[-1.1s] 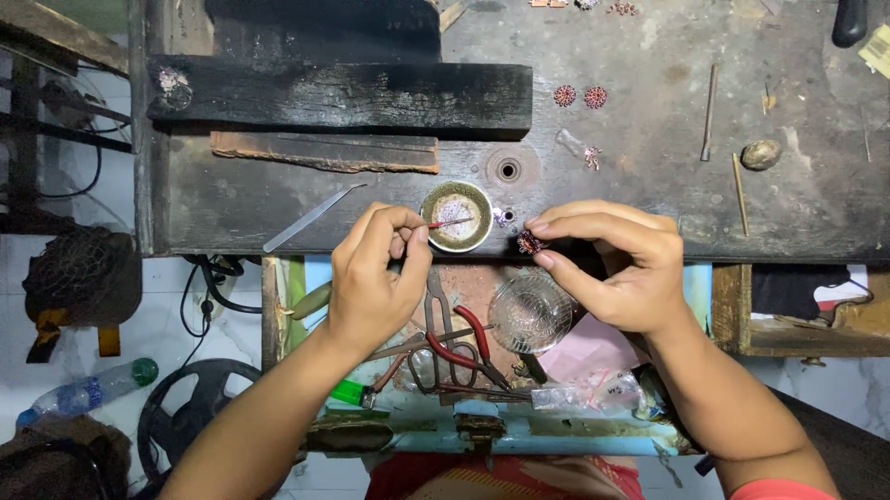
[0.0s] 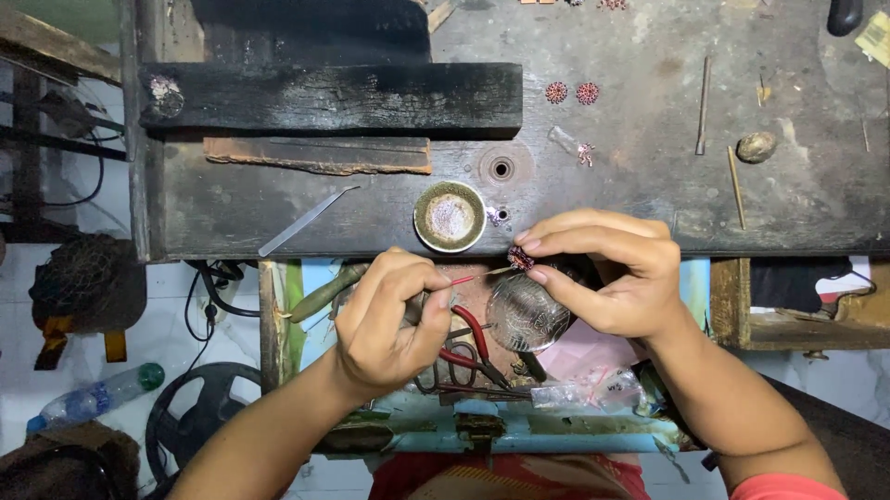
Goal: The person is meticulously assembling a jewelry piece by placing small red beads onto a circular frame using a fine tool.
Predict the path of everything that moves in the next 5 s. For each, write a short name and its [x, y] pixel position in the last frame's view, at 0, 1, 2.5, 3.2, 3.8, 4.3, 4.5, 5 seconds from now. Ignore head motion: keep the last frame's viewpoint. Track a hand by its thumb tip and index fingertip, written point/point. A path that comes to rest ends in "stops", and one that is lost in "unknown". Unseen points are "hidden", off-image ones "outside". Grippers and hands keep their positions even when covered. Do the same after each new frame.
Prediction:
round red beaded jewelry piece: [520, 257] [516, 259] [516, 256] [516, 255] [522, 254] [537, 241] [539, 241] [451, 139]
fine red-handled pick tool: [473, 276] [474, 277] [476, 276] [475, 275] [438, 235] [446, 230] stops
left hand: [442, 286]/[446, 283] [443, 286]/[450, 284] [440, 286]/[453, 286] [441, 286]/[451, 284] [414, 243]/[418, 239] [481, 289]/[489, 271] [530, 270]/[542, 260] [438, 154]/[455, 145]
right hand: [524, 261]/[524, 255] [525, 260]/[521, 256] [520, 262]/[522, 257] [520, 266]/[527, 260] [527, 260]/[531, 245] [529, 246]/[552, 240] [540, 244]/[551, 237] [525, 243]/[524, 232]

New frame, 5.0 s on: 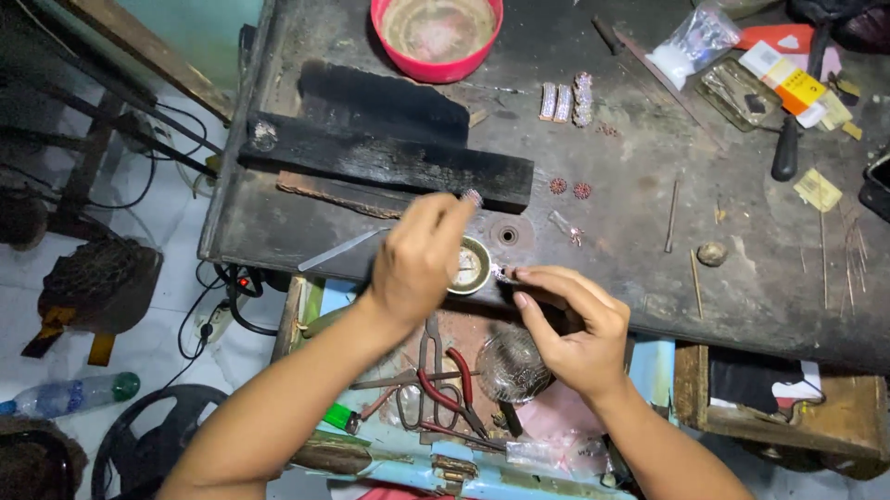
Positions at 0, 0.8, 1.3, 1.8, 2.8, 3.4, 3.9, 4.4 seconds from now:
round red beaded jewelry piece: [473, 199] [444, 163] [441, 164] [466, 164] stops
light blue wooden tool drawer: [466, 392] [466, 392] [466, 392] [466, 392] [466, 392] [494, 362] [488, 345] [478, 343]
left hand: [460, 211]/[474, 206] [440, 177]/[435, 162] [443, 174]/[430, 163] [424, 201]/[427, 188] [405, 411]/[406, 393] [441, 384]/[429, 364] [161, 154]/[166, 140] [132, 159]/[146, 163]
right hand: [516, 288]/[517, 278] [506, 292]/[508, 285] [506, 292]/[508, 285] [755, 216]/[843, 193] [554, 453]/[562, 458] [440, 410]/[454, 410] [450, 365]/[449, 359] [441, 365]/[440, 351]

